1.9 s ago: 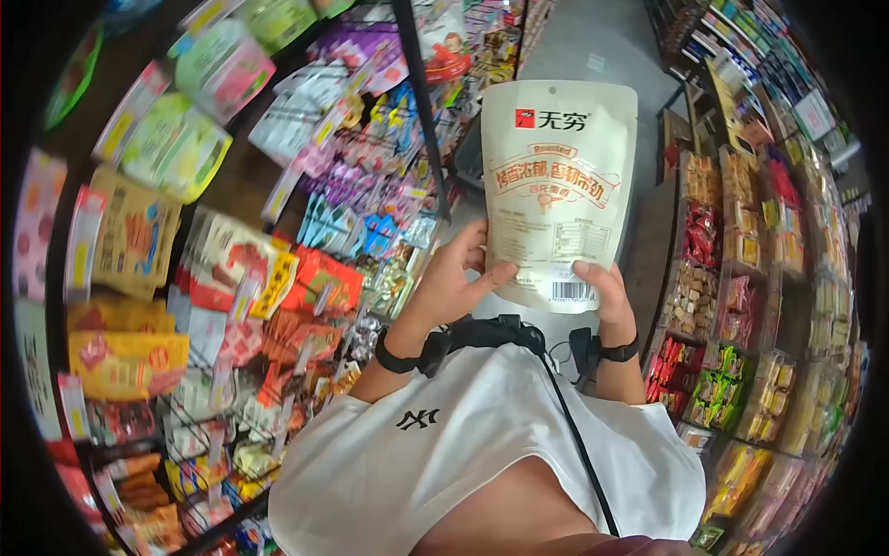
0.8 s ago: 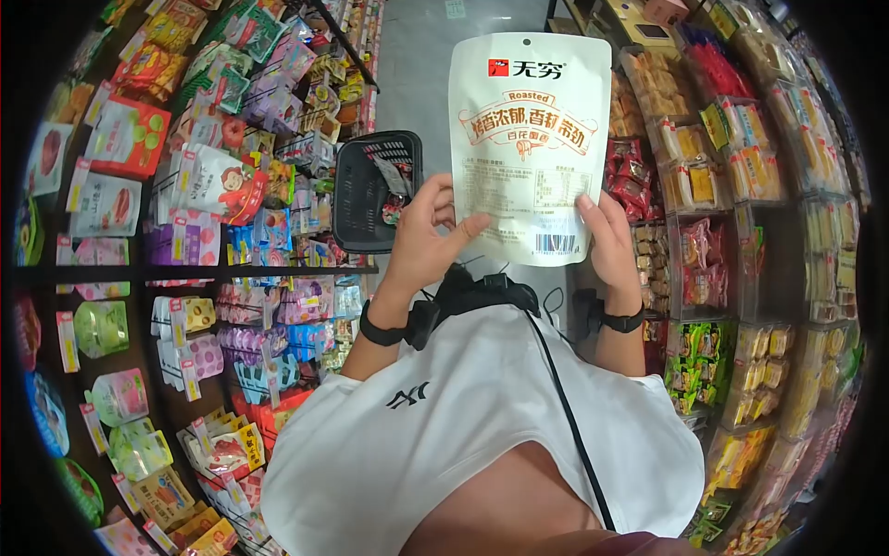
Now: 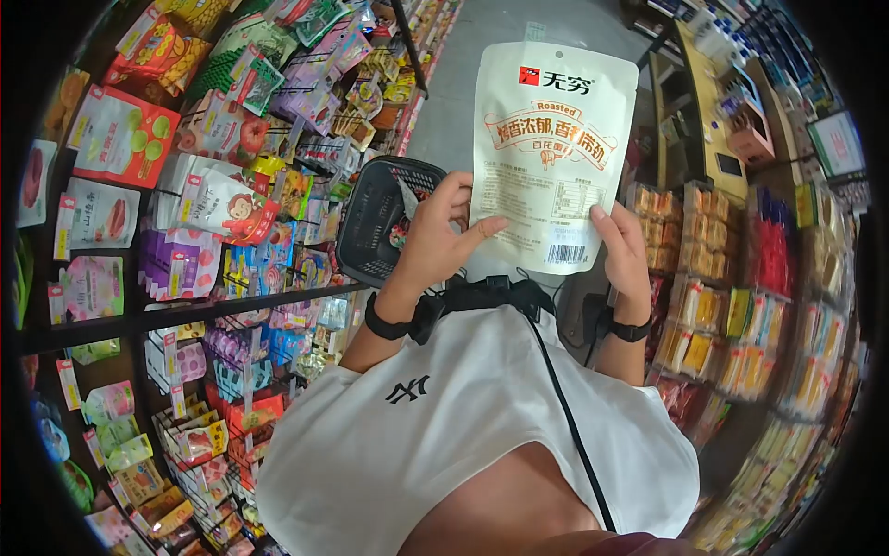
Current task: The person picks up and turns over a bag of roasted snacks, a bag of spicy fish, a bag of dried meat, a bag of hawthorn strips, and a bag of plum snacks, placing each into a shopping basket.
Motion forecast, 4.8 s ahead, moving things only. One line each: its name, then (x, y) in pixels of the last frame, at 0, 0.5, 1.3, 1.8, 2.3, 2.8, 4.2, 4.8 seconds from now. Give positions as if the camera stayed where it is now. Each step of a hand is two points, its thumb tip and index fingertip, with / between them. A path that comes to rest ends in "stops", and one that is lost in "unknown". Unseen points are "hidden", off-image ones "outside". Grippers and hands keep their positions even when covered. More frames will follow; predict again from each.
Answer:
cream roasted snack bag: (550, 156) (567, 69) (428, 39) (413, 39) (385, 116) (407, 210) (377, 199) (421, 187)
left hand: (504, 222)/(488, 192) (578, 111)/(550, 91) (465, 46)/(422, 34) (376, 1)/(362, 7) (369, 87)/(373, 98) (389, 185)/(374, 201) (378, 198)/(384, 207) (425, 195)/(427, 198)
right hand: (595, 210)/(574, 202) (615, 87)/(604, 87) (468, 28)/(461, 30) (432, 6)/(425, 12) (363, 62)/(351, 72) (378, 136)/(393, 149) (358, 177)/(354, 184) (411, 178)/(406, 175)

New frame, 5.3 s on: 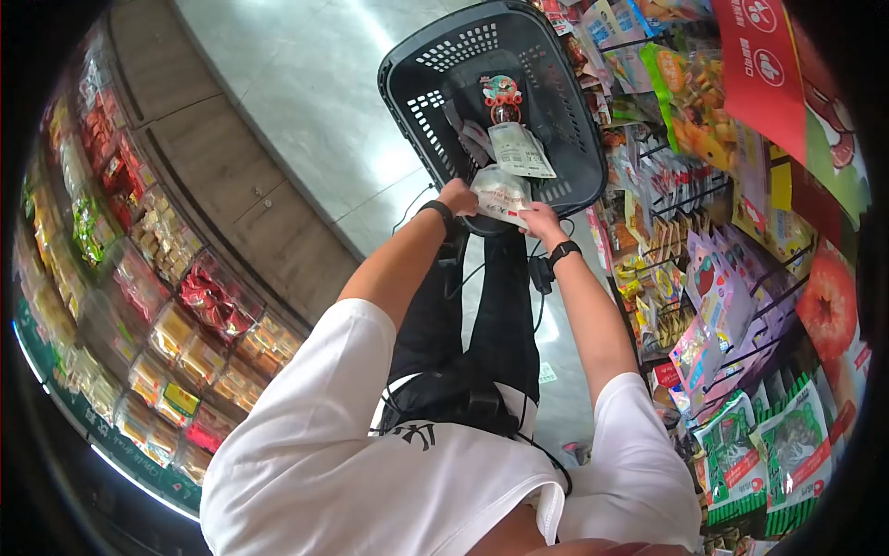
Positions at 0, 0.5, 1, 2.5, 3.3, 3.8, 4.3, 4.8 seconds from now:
cream roasted snack bag: (501, 195) (496, 197) (485, 150) stops
left hand: (468, 216)/(466, 203) (462, 189)/(459, 197) (423, 250)/(414, 256) (437, 333)/(444, 322) (433, 332)/(437, 322) (406, 294)/(405, 285) (417, 274)/(433, 253) (114, 348)/(109, 338)
right hand: (519, 211)/(519, 210) (522, 216)/(534, 208) (549, 282)/(545, 283) (504, 312)/(488, 326) (486, 327)/(471, 337) (490, 329)/(480, 335) (544, 298)/(549, 294) (345, 291)/(354, 259)

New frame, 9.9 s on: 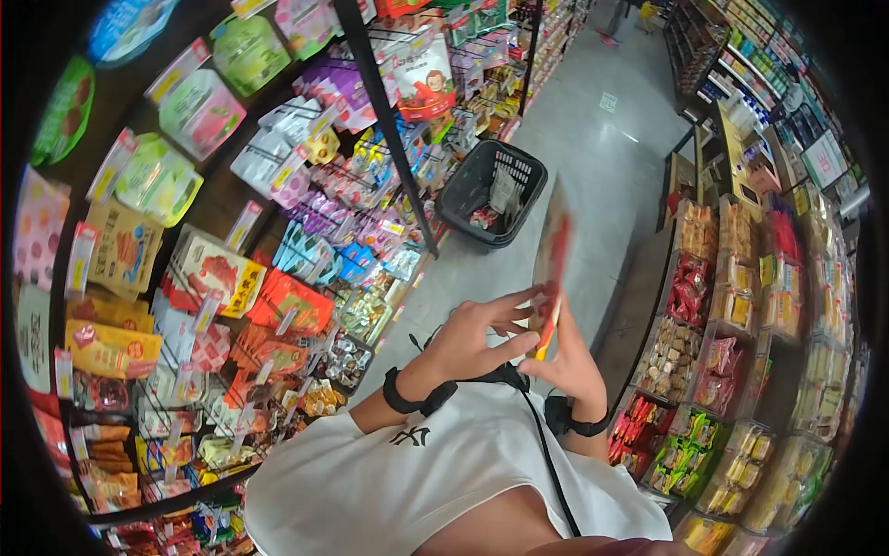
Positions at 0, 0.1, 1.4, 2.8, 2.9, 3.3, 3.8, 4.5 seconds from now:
cream, red and yellow spicy fish bag: (554, 271) (601, 229) (710, 126) (675, 53) (684, 58) (710, 81) (716, 91) (708, 74)
left hand: (526, 334)/(535, 297) (541, 307)/(550, 253) (689, 141)/(682, 133) (662, 62)/(659, 57) (671, 65)/(667, 60) (700, 80)/(697, 76) (705, 86)/(701, 82) (698, 77)/(695, 74)
right hand: (521, 360)/(547, 293) (561, 321)/(564, 275) (710, 164)/(706, 161) (724, 145)/(727, 160) (735, 173)/(741, 195) (742, 192)/(751, 211) (739, 196)/(751, 215) (727, 116)/(725, 116)

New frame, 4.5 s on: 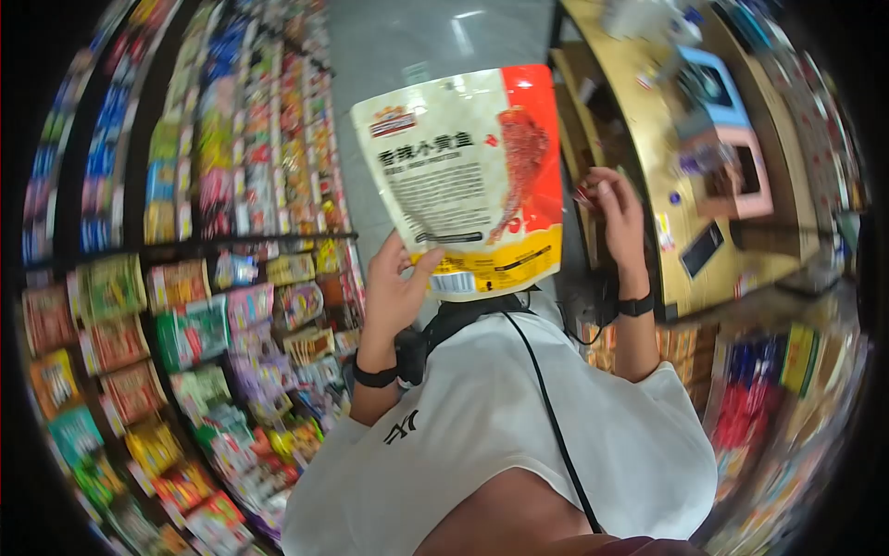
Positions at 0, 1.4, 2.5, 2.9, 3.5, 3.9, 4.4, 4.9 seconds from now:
cream, red and yellow spicy fish bag: (465, 181) (246, 332) (272, 347) (297, 391) (271, 429) (281, 444) (308, 485) (334, 505)
left hand: (438, 252)/(430, 224) (274, 362)/(273, 353) (298, 341)/(302, 349) (309, 394)/(319, 392) (281, 439)/(291, 435) (294, 451)/(300, 448) (329, 497)/(329, 499) (355, 515)/(353, 514)
right hand: (598, 188)/(595, 172) (254, 296)/(259, 296) unknown

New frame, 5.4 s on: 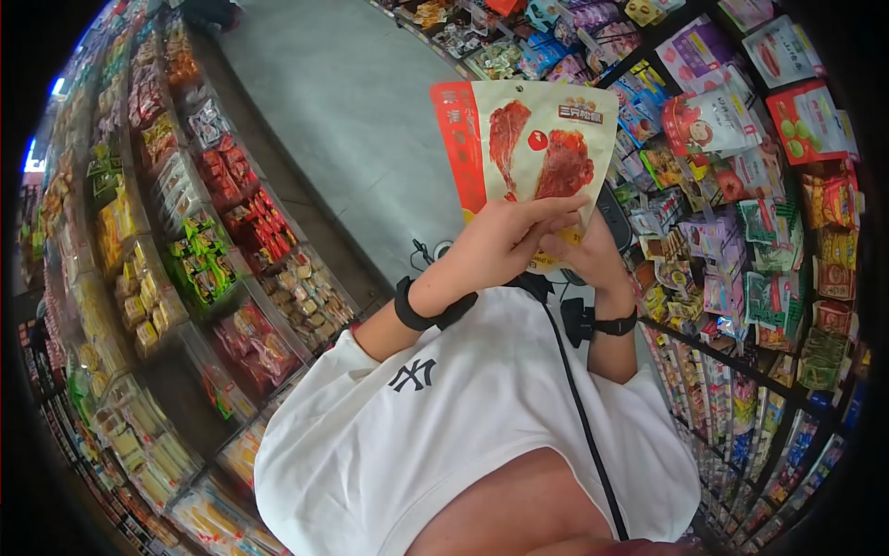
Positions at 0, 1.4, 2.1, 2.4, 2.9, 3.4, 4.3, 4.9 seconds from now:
cream, red and yellow spicy fish bag: (528, 164) (674, 344) (631, 216) (620, 191) (558, 213) (557, 206) hidden hidden
left hand: (546, 225)/(578, 202) (659, 340)/(666, 330) (612, 201)/(616, 197) (601, 175)/(608, 173) (536, 215)/(540, 216) (532, 220)/(532, 223) (271, 133)/(280, 121) (236, 71)/(248, 65)
right hand: (545, 237)/(549, 185) (674, 344)/(674, 331) (674, 235)/(645, 228) (643, 210)/(638, 201) (566, 232)/(562, 226) (565, 248)/(565, 254) (430, 86)/(425, 82) (362, 34)/(358, 37)

